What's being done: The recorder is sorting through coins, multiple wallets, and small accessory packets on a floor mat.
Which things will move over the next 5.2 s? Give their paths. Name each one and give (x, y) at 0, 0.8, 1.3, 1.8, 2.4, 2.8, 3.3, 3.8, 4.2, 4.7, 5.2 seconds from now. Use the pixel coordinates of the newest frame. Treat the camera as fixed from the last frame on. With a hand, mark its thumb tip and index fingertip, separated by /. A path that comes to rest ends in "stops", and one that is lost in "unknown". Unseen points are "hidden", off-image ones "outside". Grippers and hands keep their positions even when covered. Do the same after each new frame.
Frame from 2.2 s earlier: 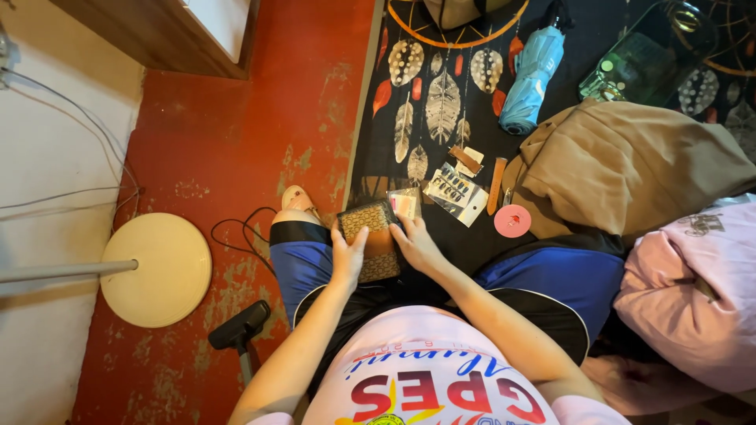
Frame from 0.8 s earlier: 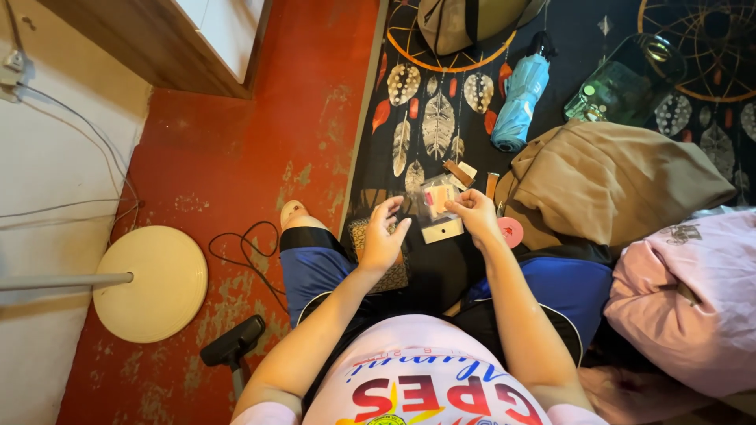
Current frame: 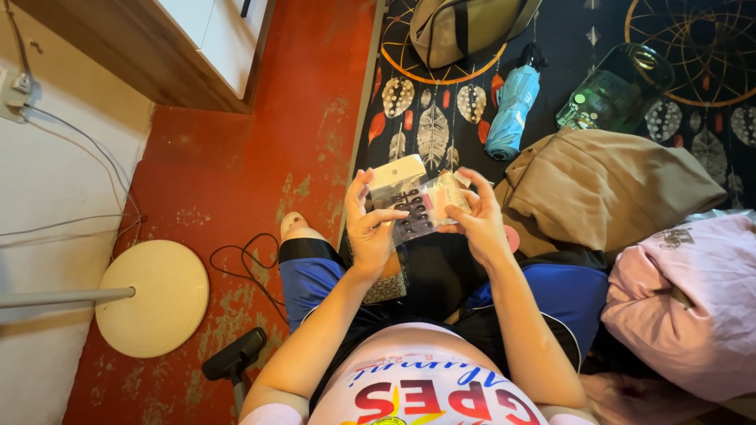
packet of dark press-on nails: (403, 201) (417, 194) (416, 197) (415, 203) (417, 199) (421, 199) (419, 200) (400, 218) (428, 202) (449, 167) (491, 175)
left hand: (400, 213)/(405, 214) (386, 202)/(383, 186) (412, 213)/(407, 208) (408, 215)/(403, 213) (403, 212)/(399, 207) (395, 208)/(402, 198) (393, 205)/(389, 185) (385, 221)/(387, 211) (401, 221)/(399, 208) (398, 214)/(396, 198) (437, 222)/(450, 206)
right hand: (448, 208)/(460, 170) (437, 209)/(433, 205) (436, 213)/(435, 211) (429, 218)/(429, 215) (426, 213)/(425, 210) (435, 210)/(429, 206) (426, 214)/(424, 212) (384, 240)/(396, 217) (414, 223)/(421, 206) (439, 195)/(441, 184) (491, 201)/(488, 191)

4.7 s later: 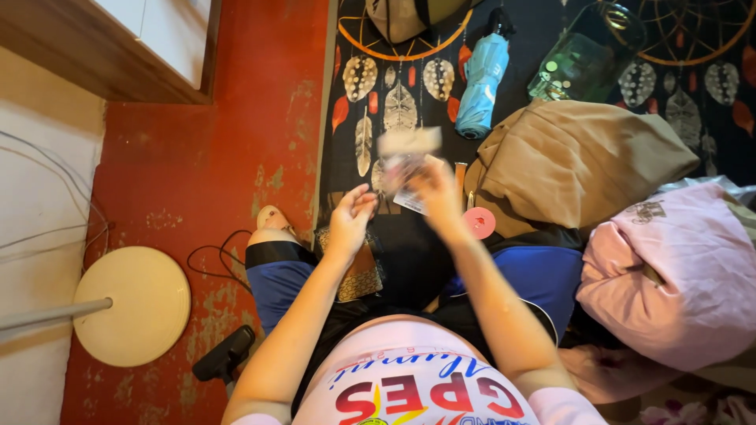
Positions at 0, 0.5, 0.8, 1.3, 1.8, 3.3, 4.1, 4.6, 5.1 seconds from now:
packet of dark press-on nails: (408, 162) (458, 163) (437, 182) (396, 187) (396, 187) (396, 187) (407, 201) stops
green and white card: (410, 201) (426, 204) (410, 196) (381, 182) (364, 181) (407, 204) (389, 198) (401, 203) (404, 199)
brown watch strap with buckle: (427, 170) (427, 170) (426, 167) (424, 163) (430, 162) (398, 197) (373, 196) (386, 195) (394, 197)
round pink tape measure: (478, 223) (478, 223) (478, 223) (478, 223) (478, 223) (478, 223) (478, 223) (468, 225) (459, 217)
left hand: (373, 203)/(370, 187) (415, 207)/(428, 189) (403, 194)/(401, 191) (375, 192)/(360, 173) (362, 193)/(344, 167) (389, 201)/(390, 185) (379, 194)/(373, 184) (393, 200)/(381, 191) (403, 201)/(386, 192)
right hand: (413, 180)/(415, 168) (469, 180)/(466, 171) (448, 196)/(449, 188) (424, 188)/(433, 177) (430, 173)/(438, 162) (396, 217)/(408, 195) (434, 212)/(439, 195) (464, 230)/(474, 212) (450, 227)/(465, 204)

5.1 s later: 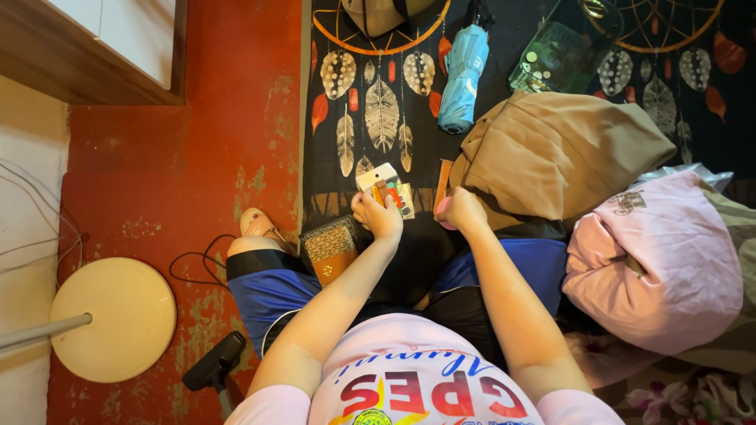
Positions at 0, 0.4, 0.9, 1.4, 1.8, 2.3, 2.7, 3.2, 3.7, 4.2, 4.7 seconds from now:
brown patterned wallet: (333, 255) (333, 255) (333, 255) (333, 255) (333, 255) (333, 255) (333, 255) (337, 262) (350, 256) (369, 176) (378, 154)
packet of dark press-on nails: (393, 196) (394, 194) (412, 201) (414, 210) (413, 217) (419, 204) (411, 214) (365, 245) (382, 240) (418, 176) hidden
green and white card: (389, 196) (385, 192) (409, 203) (413, 216) (411, 216) (422, 217) (414, 222) (368, 253) (382, 248) (422, 182) (416, 144)
brown watch strap with buckle: (378, 195) (377, 187) (394, 196) (402, 196) (398, 192) (403, 181) (404, 188) (373, 215) (380, 213) (420, 156) (416, 139)
long brown watch strap: (443, 184) (443, 184) (447, 169) (434, 172) (433, 172) (433, 173) (416, 177) (362, 213) (375, 209) (427, 142) (416, 113)
round pink tape measure: (445, 211) (449, 205) (436, 203) (432, 203) (430, 204) hidden hidden hidden hidden hidden hidden
left hand: (389, 197)/(371, 188) (383, 192)/(369, 179) (399, 205)/(386, 189) (406, 204)/(393, 195) (400, 197)/(395, 188) (405, 185)/(402, 168) (375, 188)/(363, 169) (339, 245)/(322, 240) (361, 241)/(326, 226) (373, 161)/(347, 146) (388, 146)/(347, 122)
right hand: (437, 220)/(451, 197) (439, 201)/(447, 191) (428, 192)/(451, 169) (428, 189)/(439, 174) (426, 185)/(431, 183) (424, 182)/(411, 175) (407, 203)/(401, 189) (375, 230)/(368, 221) (383, 226)/(378, 217) (420, 170)/(419, 160) (411, 157)/(423, 150)

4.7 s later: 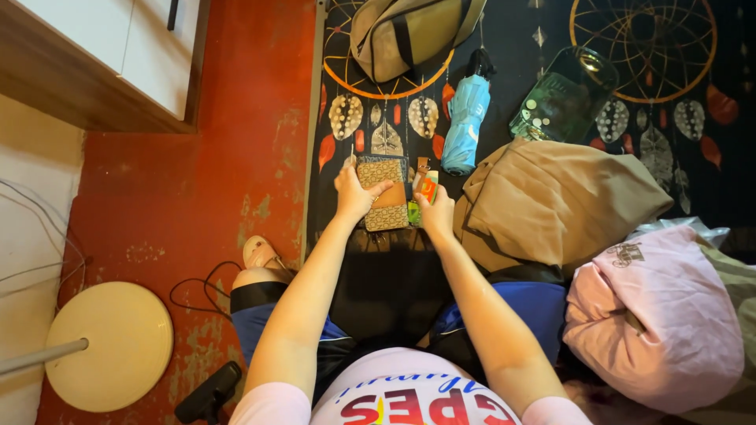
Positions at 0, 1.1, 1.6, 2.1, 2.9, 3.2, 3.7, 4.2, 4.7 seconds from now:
green transparent tray with coins: (563, 97) (568, 94) (560, 79) (425, 181) (407, 230) (418, 244) (399, 232) (395, 227) (368, 194)
left hand: (394, 185)/(354, 160) (502, 128)/(498, 108) (467, 137)/(454, 123) (392, 216)/(388, 192) (376, 263)/(364, 229) (388, 273)/(374, 236) (373, 265)/(362, 234) (371, 263)/(360, 232) (349, 240)/(339, 212)
right hand: (416, 194)/(428, 187) (520, 136)/(530, 118) (513, 149)/(506, 138) (412, 258)/(410, 245) (381, 250)/(373, 235) (389, 244)/(390, 234) (392, 255)/(398, 237) (398, 243)/(397, 232) (399, 216)/(398, 217)

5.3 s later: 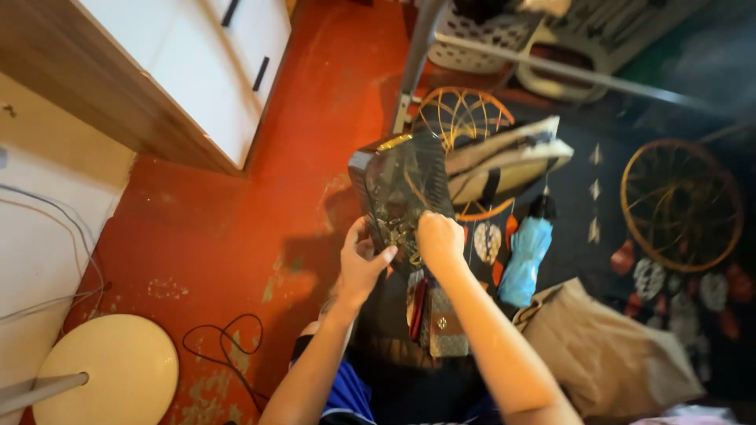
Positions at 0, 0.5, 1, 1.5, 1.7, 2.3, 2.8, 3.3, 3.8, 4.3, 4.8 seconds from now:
green transparent tray with coins: (405, 198) (372, 112) (486, 124) (603, 387) outside (588, 298) (555, 265) (577, 270) (619, 273) (591, 223) (511, 83)
left hand: (394, 248)/(376, 218) (353, 176)/(324, 131) (443, 213)/(432, 176) outside/(488, 344) outside/(478, 404) (455, 337)/(485, 251) (444, 297)/(464, 231) (465, 291)/(476, 229) (499, 277)/(513, 229) (477, 247)/(490, 197) (425, 181)/(409, 113)
right hand: (423, 231)/(427, 231) (396, 161)/(409, 152) (534, 184)/(536, 181) outside/(579, 420) outside (650, 387)/(636, 393) (658, 356)/(663, 275) (511, 346)/(557, 329) (580, 320)/(613, 298) (516, 276)/(558, 292) (457, 196)/(499, 186)

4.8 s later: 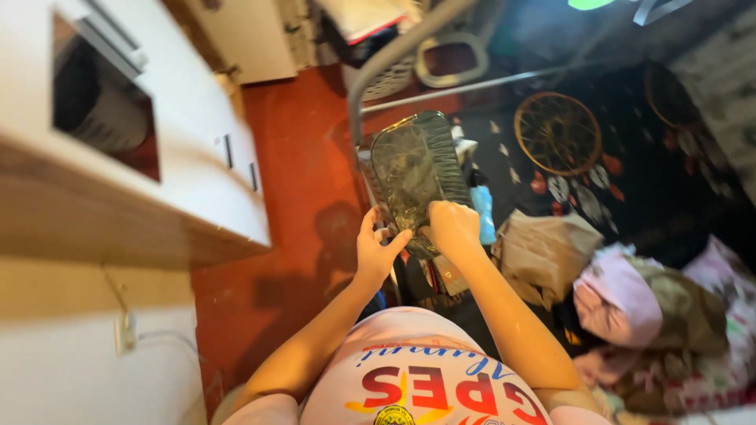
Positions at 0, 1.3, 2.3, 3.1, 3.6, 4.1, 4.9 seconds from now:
green transparent tray with coins: (419, 183) outside outside outside outside outside outside
left hand: (407, 235)/(386, 208) (292, 22)/(281, 15) outside outside outside outside outside
right hand: (421, 231)/(435, 220) outside outside outside outside outside outside

